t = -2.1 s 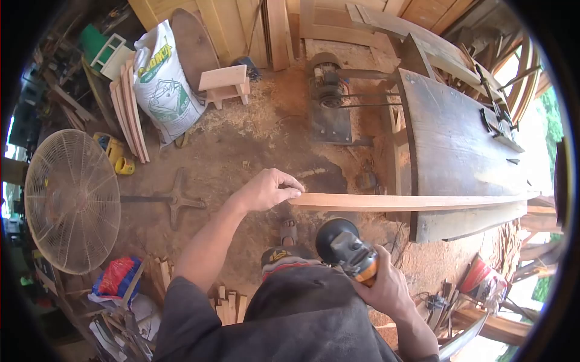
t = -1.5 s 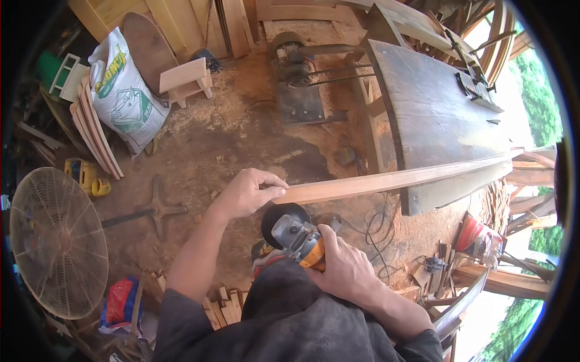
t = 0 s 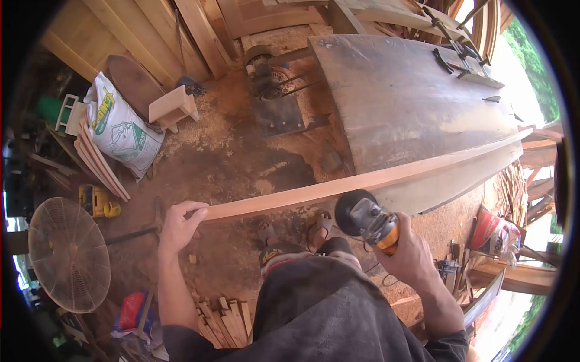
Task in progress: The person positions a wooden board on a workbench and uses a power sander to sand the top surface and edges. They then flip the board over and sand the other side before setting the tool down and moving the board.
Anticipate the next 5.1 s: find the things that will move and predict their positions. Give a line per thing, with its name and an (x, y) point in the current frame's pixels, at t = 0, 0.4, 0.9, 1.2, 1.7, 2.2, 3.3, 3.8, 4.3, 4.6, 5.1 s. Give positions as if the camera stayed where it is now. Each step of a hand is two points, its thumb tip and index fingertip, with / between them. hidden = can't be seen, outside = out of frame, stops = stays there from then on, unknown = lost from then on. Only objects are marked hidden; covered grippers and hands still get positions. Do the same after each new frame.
long narrow wooden board: (376, 178) (388, 177) (411, 171) (428, 164) (438, 162) (444, 160) (461, 155) (463, 153) (479, 149) (485, 148) (494, 146)
orange and black power disc sander: (379, 226) (355, 233) (400, 219) (451, 199) (460, 192) (465, 192) (483, 184) (492, 177) (510, 165) (518, 160) (509, 167)
left hand: (203, 212)/(206, 209) (237, 203)/(238, 202) (271, 199)/(259, 197) (335, 182)/(322, 184) (355, 177)/(344, 179) (354, 175)/(344, 178) (417, 162)/(409, 162) (418, 160)/(411, 160) (462, 151)/(458, 151) (474, 148)/(470, 149) (486, 145)/(480, 145)
right hand: (379, 248)/(396, 217) (361, 254)/(376, 225) (404, 243)/(418, 211) (454, 216)/(461, 191) (465, 210)/(469, 189) (469, 210)/(473, 188) (488, 198)/(488, 178) (497, 190)/(496, 173) (514, 177)/(514, 162) (521, 170)/(521, 159) (513, 179)/(511, 164)

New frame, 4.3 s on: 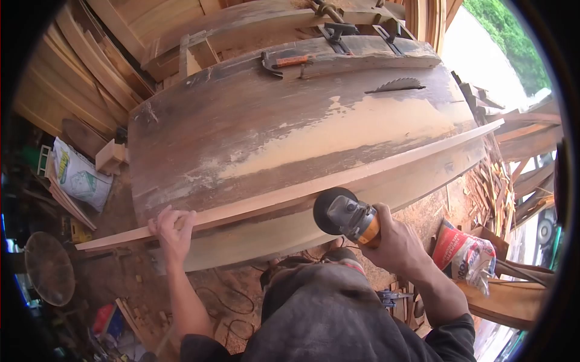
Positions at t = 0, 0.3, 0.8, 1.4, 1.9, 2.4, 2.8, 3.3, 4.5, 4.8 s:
long narrow wooden board: (295, 192) (322, 185) (337, 179) (379, 166) (380, 166) (395, 159) (429, 148) (440, 144) (466, 133) (465, 132)
orange and black power disc sander: (356, 222) (414, 197) (337, 230) (458, 175) (428, 190) (482, 159) (472, 166) (486, 154) (502, 138) (506, 135)
left hand: (192, 216)/(187, 217) (224, 207)/(217, 209) (257, 197)/(250, 198) (345, 171)/(334, 174) (335, 172)/(326, 177) (335, 173)/(326, 178) (419, 140)/(411, 149) (431, 141)/(425, 146) (466, 125)/(458, 130) (464, 125)/(457, 130)
right hand: (363, 246)/(376, 212) (419, 218)/(427, 192) (354, 252)/(359, 219) (460, 192)/(465, 171) (436, 211)/(439, 184) (486, 172)/(488, 156) (478, 178)/(478, 162) (491, 166)/(491, 151) (506, 148)/(505, 137) (510, 145)/(509, 134)

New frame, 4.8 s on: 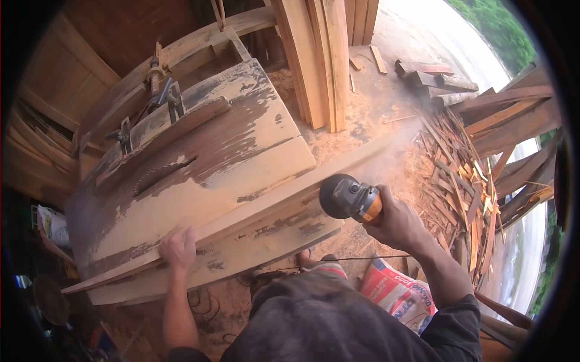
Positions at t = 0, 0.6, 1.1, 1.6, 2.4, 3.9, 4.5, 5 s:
long narrow wooden board: (231, 221) (247, 213) (207, 232) (144, 261) (150, 256) (196, 238) (179, 245) (191, 238)
orange and black power disc sander: (361, 202) (423, 162) (394, 204) (180, 289) (204, 273) (373, 182) (286, 198) (261, 214)
left hand: (191, 227)/(187, 232) (189, 228)/(186, 233) (169, 240)/(169, 242) (111, 255)/(121, 259) (144, 246)/(154, 254) (197, 253)/(179, 237) (196, 251)/(177, 237) (194, 250)/(177, 240)
right hand: (370, 223)/(378, 192) (425, 179)/(435, 159) (394, 225)/(407, 198) (188, 308)/(186, 276) (211, 292)/(213, 264) (367, 204)/(390, 176) (282, 221)/(303, 191) (261, 241)/(280, 207)

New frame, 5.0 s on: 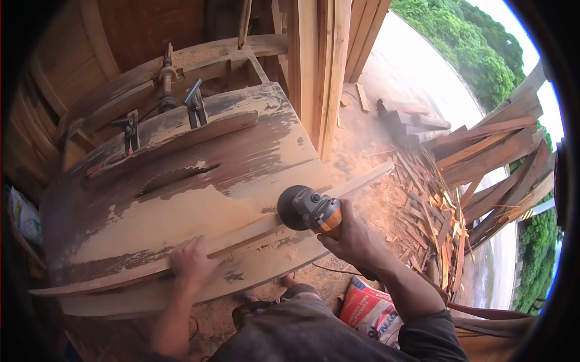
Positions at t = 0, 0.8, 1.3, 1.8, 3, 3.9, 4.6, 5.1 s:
long narrow wooden board: (222, 243) (252, 231) (260, 229) (242, 236) (139, 272) (182, 261) (108, 280) (92, 285)
orange and black power disc sander: (322, 214) (402, 175) (412, 169) (406, 172) (168, 275) (361, 205) (116, 288) (101, 294)
left hand: (224, 256)/(205, 245) (222, 259)/(205, 246) (223, 258)/(203, 249) (224, 257)/(206, 246) (126, 289)/(112, 276) (127, 287)/(112, 277) (83, 294)/(72, 288) (80, 295)/(71, 289)
right hand: (322, 237)/(338, 208) (399, 188)/(410, 175) (406, 183)/(415, 172) (403, 183)/(414, 171) (168, 296)/(182, 275) (353, 215)/(373, 203) (118, 304)/(123, 288) (103, 308)/(106, 296)

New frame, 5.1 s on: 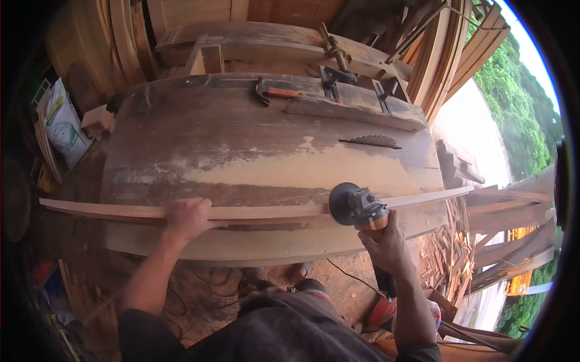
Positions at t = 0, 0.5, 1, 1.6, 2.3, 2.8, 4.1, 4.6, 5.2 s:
long narrow wooden board: (276, 213) (287, 213) (321, 212) (252, 213) (166, 215) (174, 213) (140, 214) (94, 209) (101, 210)
orange and black power disc sander: (370, 215) (343, 219) (442, 206) (372, 219) (194, 228) (155, 223) (155, 223) (77, 215) (71, 217)
left hand: (224, 226)/(203, 214) (222, 225)/(204, 211) (222, 225)/(206, 212) (172, 224)/(156, 212) (117, 222)/(106, 210) (117, 221)/(106, 210) (75, 214)/(69, 205) (68, 213)/(62, 205) (69, 213)/(63, 204)
right hand: (364, 233)/(384, 216) (340, 239)/(361, 218) (437, 214)/(447, 209) (367, 233)/(385, 220) (183, 247)/(210, 234) (149, 242)/(170, 226) (146, 238)/(164, 232) (73, 227)/(81, 218) (67, 229)/(74, 221)

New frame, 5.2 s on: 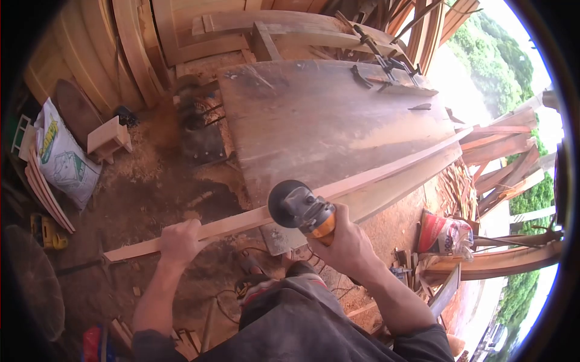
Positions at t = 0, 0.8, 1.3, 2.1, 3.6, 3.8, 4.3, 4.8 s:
long narrow wooden board: (322, 194) (359, 178) (312, 194) (234, 219) (304, 195) (308, 195) (260, 207) (269, 206)
orange and black power disc sander: (314, 216) (413, 173) (337, 201) (153, 254) (270, 226) (324, 207) (238, 231) (147, 249)
left hand: (215, 239)/(196, 232) (262, 223)/(241, 214) (164, 253)/(136, 227) (167, 246)/(152, 231) (173, 245)/(155, 229) (175, 245)/(159, 229) (169, 245)/(154, 230) (168, 242)/(156, 229)
right hand: (311, 238)/(332, 214) (413, 185)/(422, 169) (335, 220)/(353, 193) (153, 276)/(163, 245) (263, 248)/(293, 226) (315, 227)/(342, 211) (233, 254)/(255, 226) (150, 271)/(162, 244)

